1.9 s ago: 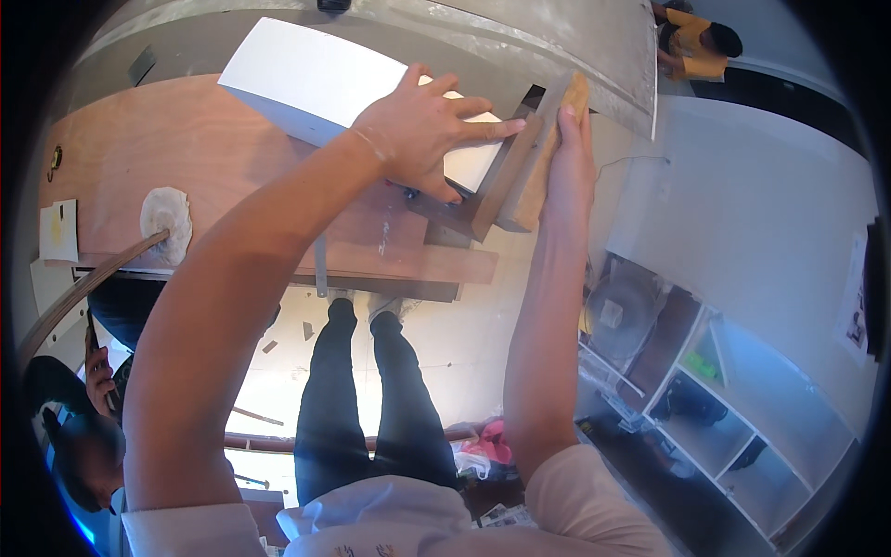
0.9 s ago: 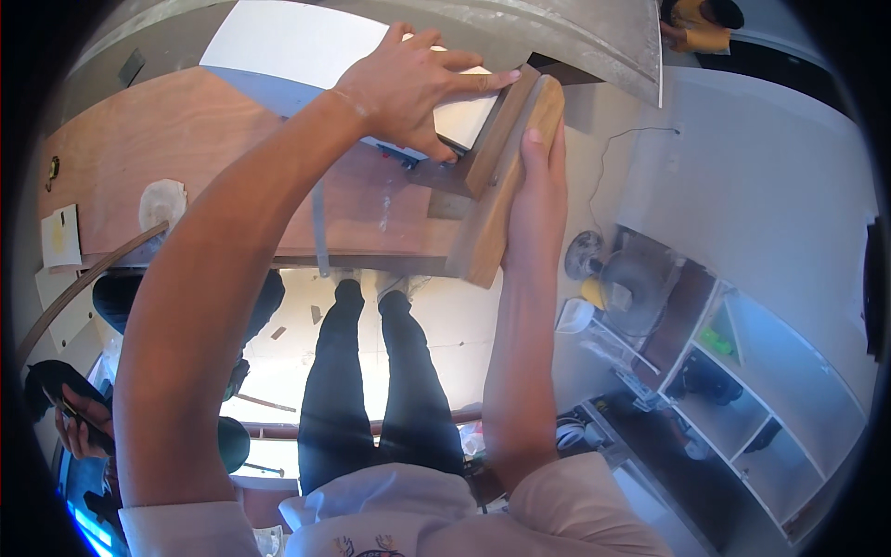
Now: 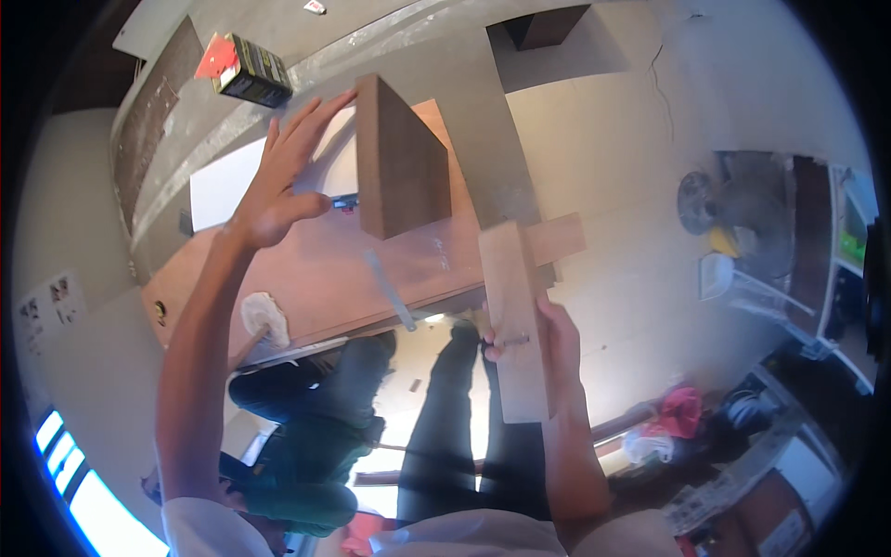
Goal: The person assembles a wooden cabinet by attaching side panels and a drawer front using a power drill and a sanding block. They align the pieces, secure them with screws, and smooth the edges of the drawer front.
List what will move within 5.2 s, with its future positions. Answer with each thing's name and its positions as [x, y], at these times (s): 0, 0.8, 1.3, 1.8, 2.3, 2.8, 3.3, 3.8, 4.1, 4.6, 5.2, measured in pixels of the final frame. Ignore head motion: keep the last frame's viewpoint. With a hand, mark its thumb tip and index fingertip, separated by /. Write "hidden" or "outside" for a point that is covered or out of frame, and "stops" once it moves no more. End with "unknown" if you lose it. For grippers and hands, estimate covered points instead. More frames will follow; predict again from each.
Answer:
white drawer with brown wooden front: [341, 170] [340, 170] [303, 179] stops
wooden block hand plane: [515, 323] [485, 249] [419, 86] [434, 84] [432, 121] [424, 179] [445, 164] [433, 108] [428, 160] [458, 186] [438, 92]
left hand: [347, 203]/[349, 88] [347, 98]/[341, 113] [375, 93]/[377, 118] [386, 87]/[389, 129] [386, 84]/[385, 131] [385, 85]/[386, 125] [378, 83]/[377, 124] [382, 83]/[388, 125] [386, 82]/[389, 127] [384, 83]/[379, 132] [386, 84]/[389, 126]
right hand: [543, 296]/[509, 277] [490, 219]/[495, 171] [405, 41]/[430, 15] [409, 40]/[436, 14] [405, 71]/[438, 34] [401, 138]/[443, 86] [432, 121]/[462, 78] [405, 59]/[438, 24] [401, 114]/[444, 65] [442, 139]/[478, 95] [413, 46]/[438, 17]

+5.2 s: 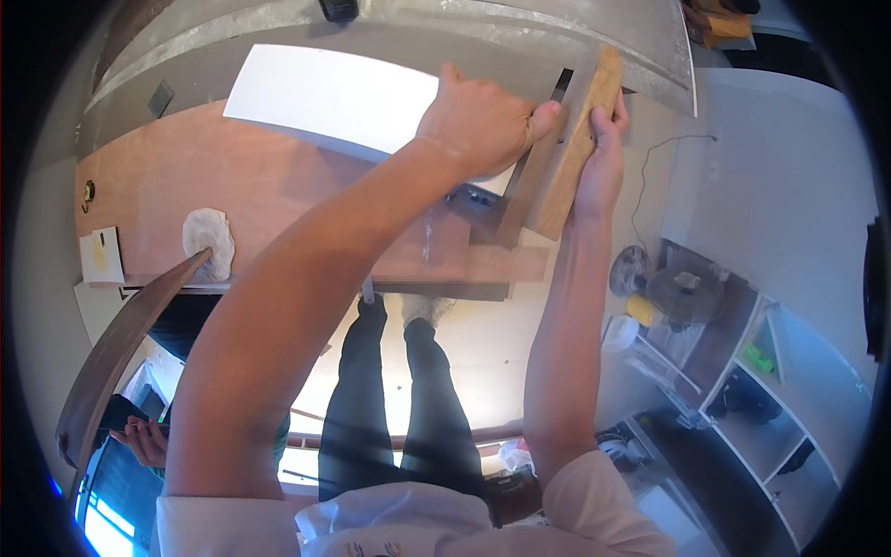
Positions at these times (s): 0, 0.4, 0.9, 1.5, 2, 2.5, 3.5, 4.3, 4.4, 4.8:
white drawer with brown wooden front: [401, 125] [397, 126] [393, 122] [401, 122] [401, 122] [400, 123] [383, 125] [418, 130] [416, 132] [427, 142]
wooden block hand plane: [575, 143] [546, 213] [575, 130] [580, 115] [582, 116] [577, 135] [502, 312] [426, 381] stops
left hand: [550, 111]/[507, 133] [550, 111]/[505, 133] [549, 108]/[505, 126] [550, 110]/[515, 130] [552, 109]/[514, 131] [552, 111]/[508, 136] [533, 100]/[505, 100] [520, 82]/[497, 67] [521, 71]/[496, 69] [500, 159]/[501, 80]
right hand: [599, 109]/[607, 86] [571, 194]/[583, 160] [603, 99]/[609, 77] [606, 79]/[613, 59] [605, 78]/[611, 59] [597, 96]/[612, 77] [529, 303]/[528, 261] [441, 368]/[428, 352] stops

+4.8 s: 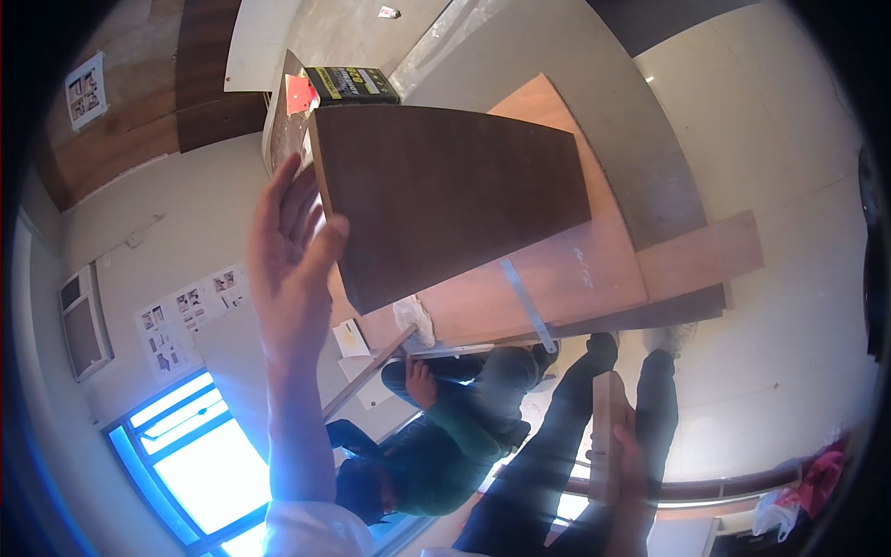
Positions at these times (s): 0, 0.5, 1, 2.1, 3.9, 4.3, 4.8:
white drawer with brown wooden front: [411, 202] [411, 202] [378, 212] [413, 195] [413, 195] [413, 195] [404, 198]
wooden block hand plane: [607, 440] [612, 401] [412, 225] [617, 430] [512, 484] [419, 181] [433, 143]
left hand: [338, 217]/[298, 156] [337, 326]/[303, 212] [360, 148]/[381, 125] [383, 283]/[354, 234] [385, 449]/[424, 335] [319, 120]/[356, 117] [360, 110]/[406, 133]
right hand: [616, 429]/[618, 402] [625, 401]/[642, 328] [356, 188]/[401, 94] [626, 420]/[647, 379] [448, 539]/[635, 303] [335, 128]/[399, 45] [336, 86]/[403, 10]

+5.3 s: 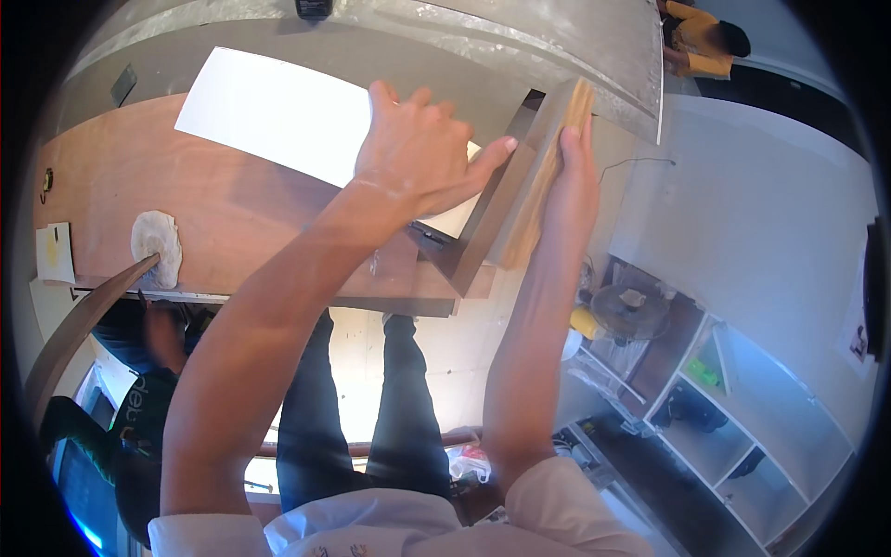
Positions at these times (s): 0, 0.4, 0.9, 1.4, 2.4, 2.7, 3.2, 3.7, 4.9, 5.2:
white drawer with brown wooden front: [355, 156] [357, 154] [356, 152] [416, 177] [432, 183] [396, 164] [362, 149] [366, 151] stops
wooden block hand plane: [543, 174] [516, 221] [530, 186] [536, 252] [493, 299] [493, 212] [528, 180] [508, 229] [523, 223] [537, 203]
left hand: [504, 148]/[448, 146] [511, 151]/[448, 141] [508, 150]/[443, 144] [497, 163]/[475, 125] [459, 111]/[427, 131] [487, 134]/[464, 137] [509, 148]/[492, 147] [510, 149]/[495, 144] [518, 154]/[510, 142] [518, 153]/[512, 139]
right hand: [572, 126]/[587, 115] [555, 179]/[571, 156] [564, 139]/[577, 122] [566, 231]/[561, 208] [503, 292]/[516, 247] [517, 190]/[535, 155] [559, 143]/[572, 123] [538, 195]/[555, 168] [556, 183]/[569, 158] [567, 161]/[577, 139]

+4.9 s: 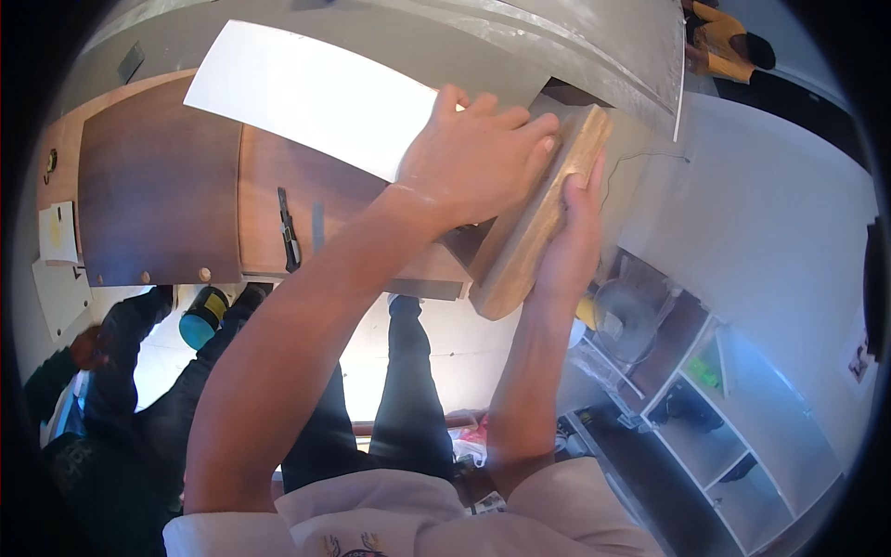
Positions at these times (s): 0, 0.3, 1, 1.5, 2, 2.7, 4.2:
white drawer with brown wooden front: [387, 139] [388, 134] [389, 137] [461, 172] [476, 189] [479, 191] [389, 144]
wooden block hand plane: [542, 213] [557, 193] [581, 171] [457, 359] [456, 375] [438, 387] [450, 380]
left hand: [542, 143]/[533, 130] [542, 142]/[536, 127] [534, 156]/[531, 130] [522, 138]/[502, 109] [523, 129]/[484, 99] [457, 239]/[441, 172] [426, 78]/[383, 84]
right hand: [578, 175]/[591, 150] [590, 154]/[600, 132] [619, 148]/[623, 125] [474, 340]/[463, 314] [477, 357]/[453, 339] [457, 368]/[430, 355] [472, 365]/[446, 350]

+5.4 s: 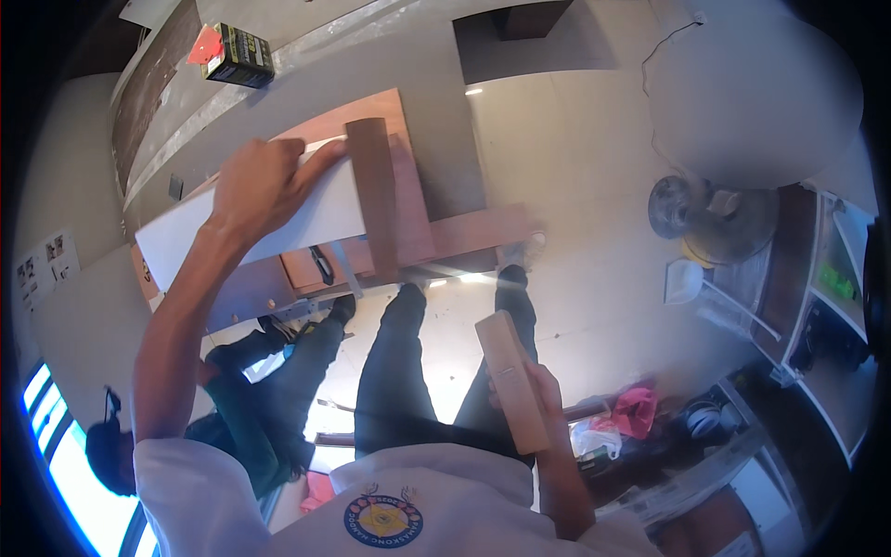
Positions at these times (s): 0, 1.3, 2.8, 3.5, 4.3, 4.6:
white drawer with brown wooden front: [292, 209] [392, 330] [359, 212] [349, 202] [343, 215] [350, 201]
wooden block hand plane: [511, 382] [598, 283] [354, 22] [316, 51] outside [366, 2]
left hand: [331, 153]/[288, 180] [343, 375]/[353, 380] [322, 292]/[334, 286] [320, 324]/[329, 293] [324, 302]/[308, 330] [321, 321]/[336, 328]
right hand: [532, 359]/[500, 353] [610, 237]/[564, 269] [305, 16]/[325, 39] [268, 53]/[294, 71] outside/[431, 2] [371, 4]/[332, 6]

